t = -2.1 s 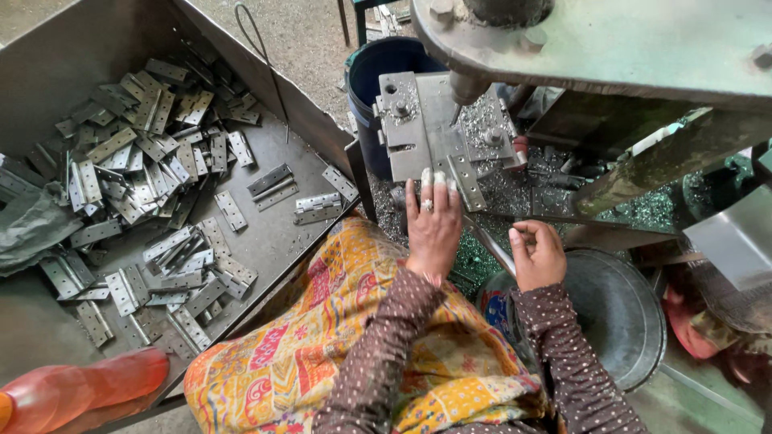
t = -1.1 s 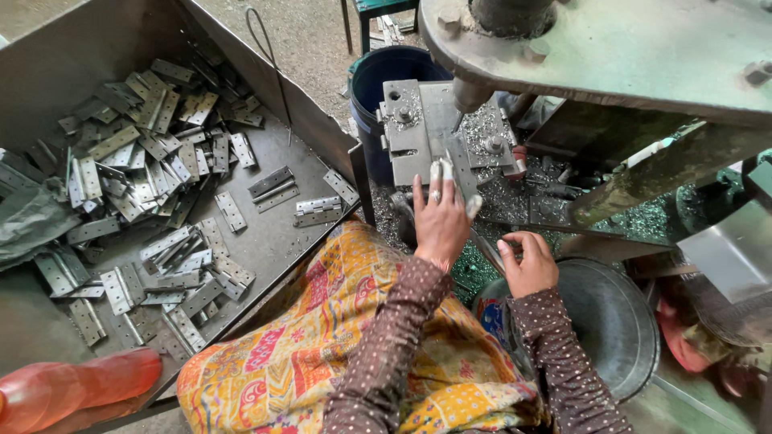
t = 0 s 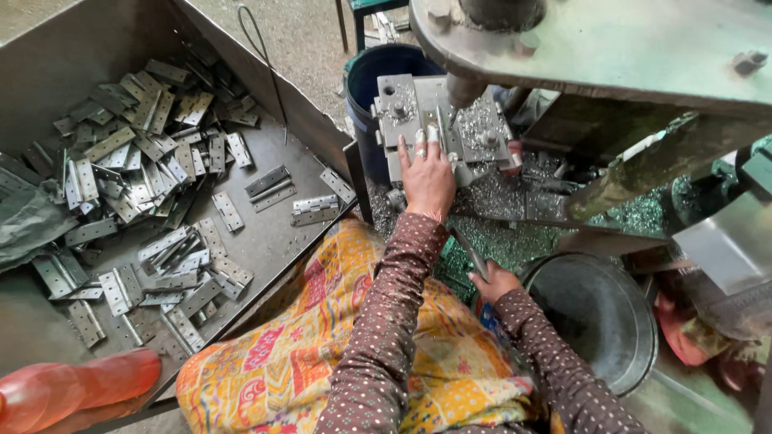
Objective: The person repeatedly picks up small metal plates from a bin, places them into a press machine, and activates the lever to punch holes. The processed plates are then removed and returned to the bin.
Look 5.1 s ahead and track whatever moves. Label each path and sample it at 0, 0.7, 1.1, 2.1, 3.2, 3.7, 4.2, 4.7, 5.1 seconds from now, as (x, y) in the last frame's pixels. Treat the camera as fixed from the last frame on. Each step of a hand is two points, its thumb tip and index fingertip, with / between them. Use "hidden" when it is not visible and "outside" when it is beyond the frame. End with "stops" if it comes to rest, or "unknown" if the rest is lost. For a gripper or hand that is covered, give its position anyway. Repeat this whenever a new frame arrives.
steel hinge plate: (439, 130) (433, 109) (429, 110) (429, 110) (429, 110) (429, 110) (429, 110) (429, 110) hidden
steel hinge plate: (171, 282) (171, 282) (169, 283) (164, 286) (438, 166) (436, 163) (437, 150) (437, 140) (434, 134)
left hand: (440, 161)/(435, 151) (436, 148)/(434, 145) (415, 187)/(408, 162) (189, 285)/(168, 278) (452, 188)/(437, 170) (441, 181)/(432, 164) (444, 178)/(433, 169) (436, 172)/(431, 161) (434, 160)/(428, 150)

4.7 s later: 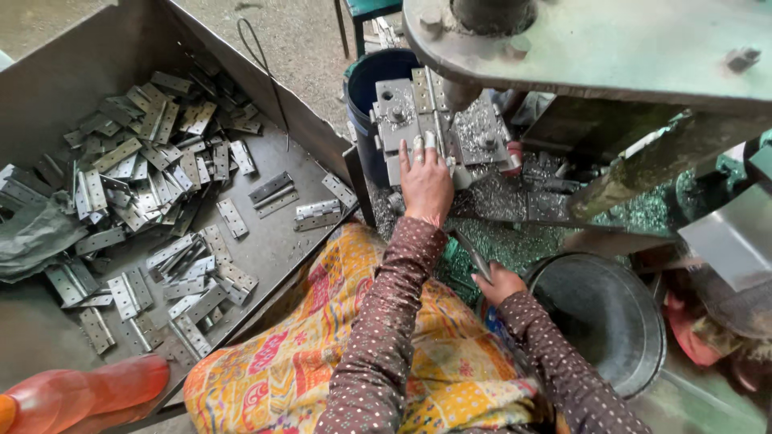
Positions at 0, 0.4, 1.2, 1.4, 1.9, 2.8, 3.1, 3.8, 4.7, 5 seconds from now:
steel hinge plate: (437, 135) (434, 130) (439, 155) (449, 192) (439, 165) (439, 158) (438, 154) (440, 153) (439, 138) (432, 129)
left hand: (438, 168)/(434, 157) (436, 156)/(430, 146) (448, 183)/(436, 175) (446, 215)/(440, 193) (443, 172)/(445, 156) (444, 180)/(435, 158) (442, 180)/(433, 157) (440, 179)/(435, 161) (440, 171)/(435, 155) (435, 155)/(430, 150)
right hand: (473, 277)/(491, 276) (470, 279)/(487, 273) (474, 267)/(493, 269) (472, 266)/(494, 268) (473, 267)/(494, 269) (474, 269)/(494, 264) (469, 261)/(486, 255) (464, 269)/(480, 270) (466, 272)/(482, 275) (468, 270)/(483, 269)

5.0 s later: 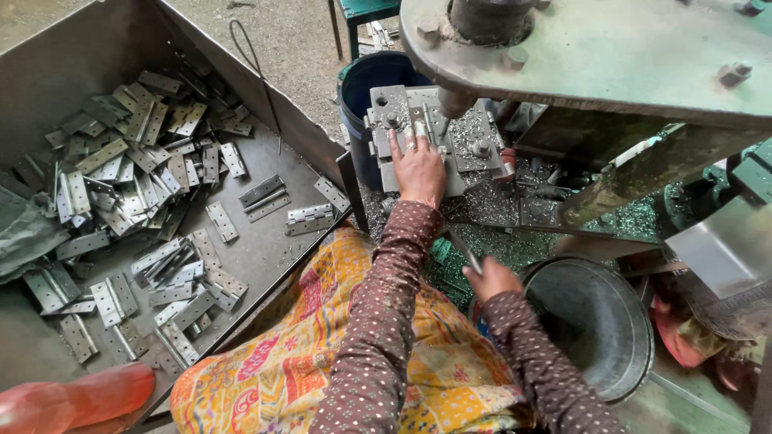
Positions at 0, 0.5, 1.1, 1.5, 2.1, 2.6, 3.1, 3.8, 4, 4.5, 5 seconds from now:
metal press lever: (462, 247) (462, 248) (465, 245) (464, 238) (471, 237) (468, 228) (467, 235) (472, 246) stops
steel hinge plate: (428, 128) (430, 126) (434, 121) (431, 102) (426, 113) stops
steel hinge plate: (174, 346) (174, 346) (174, 346) (174, 346) (174, 346) (173, 334) (300, 233) (441, 172) (433, 159) (434, 158) (429, 136)
left hand: (431, 154)/(426, 149) (433, 162)/(428, 152) (435, 161)/(430, 153) (439, 148)/(435, 146) (196, 309)/(181, 300) (193, 325)/(167, 315) (329, 248)/(299, 217) (448, 201)/(437, 174) (439, 183)/(431, 164) (436, 179)/(431, 164) (434, 166)/(430, 167)
right hand: (466, 269)/(481, 268) (463, 268)/(482, 265) (467, 268)/(485, 267) (468, 263)/(484, 261) (480, 266)/(506, 258) (481, 255)/(501, 250) (477, 261)/(498, 259) (475, 272)/(495, 261) (475, 267)/(491, 261) (477, 277)/(495, 274) (478, 269)/(496, 267)

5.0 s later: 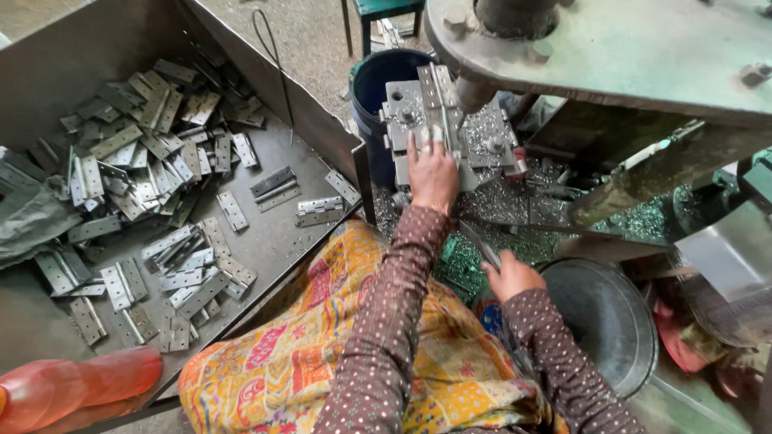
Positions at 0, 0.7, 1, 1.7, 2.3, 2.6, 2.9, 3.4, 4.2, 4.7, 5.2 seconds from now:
steel hinge plate: (444, 131) (444, 119) (446, 119) (443, 112) (462, 173) (432, 154) (431, 143) (448, 156) (446, 140) (440, 124) (443, 118)
left hand: (447, 162)/(443, 163) (447, 159)/(443, 156) (448, 157)/(442, 150) (448, 150)/(440, 157) (464, 194)/(462, 183) (461, 167)/(456, 152) (439, 167)/(410, 143) (452, 184)/(445, 170) (447, 170)/(443, 167) (446, 164)/(439, 162) (447, 158)/(442, 158)
right hand: (486, 266)/(503, 266) (477, 272)/(499, 272) (483, 268)/(505, 268) (472, 280)/(493, 271) (489, 252)/(514, 232) (489, 253)/(512, 236) (493, 254)/(510, 240) (486, 262)/(502, 254) (477, 276)/(497, 279) (482, 267)/(502, 266) (485, 265)/(505, 265)

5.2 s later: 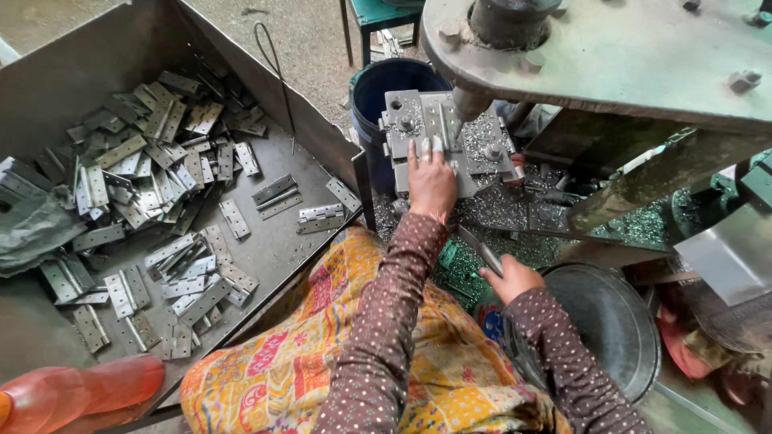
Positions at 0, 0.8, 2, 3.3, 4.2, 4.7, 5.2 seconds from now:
steel hinge plate: (204, 303) (204, 303) (387, 183) (436, 170) (447, 159) stops
left hand: (446, 167)/(442, 167) (225, 276)/(197, 275) (382, 164)/(376, 148) (424, 184)/(409, 172) (453, 183)/(443, 168) stops

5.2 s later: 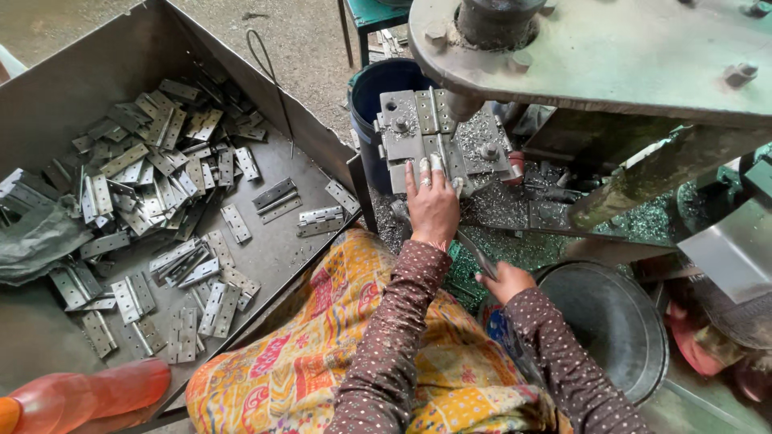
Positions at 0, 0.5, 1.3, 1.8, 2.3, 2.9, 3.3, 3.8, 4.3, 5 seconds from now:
steel hinge plate: (442, 158) (438, 147) (432, 122) (446, 171) (441, 155) (447, 167) (445, 162) (439, 160) (437, 150) (436, 120)
left hand: (444, 183)/(440, 173) (440, 173)/(438, 167) (436, 158)/(433, 169) (453, 200)/(444, 186) (462, 168)/(454, 162) (463, 195)/(444, 182) (447, 188)/(440, 171) (443, 189)/(439, 176) (440, 174)/(437, 166) (439, 158)/(436, 162)
right hand: (478, 281)/(498, 285) (473, 279)/(490, 277) (475, 282)/(490, 278) (489, 251)/(503, 245) (489, 256)/(502, 247) (487, 259)/(498, 254) (478, 277)/(492, 274) (471, 281)/(486, 282) (468, 284)/(486, 280) (478, 273)/(498, 275)

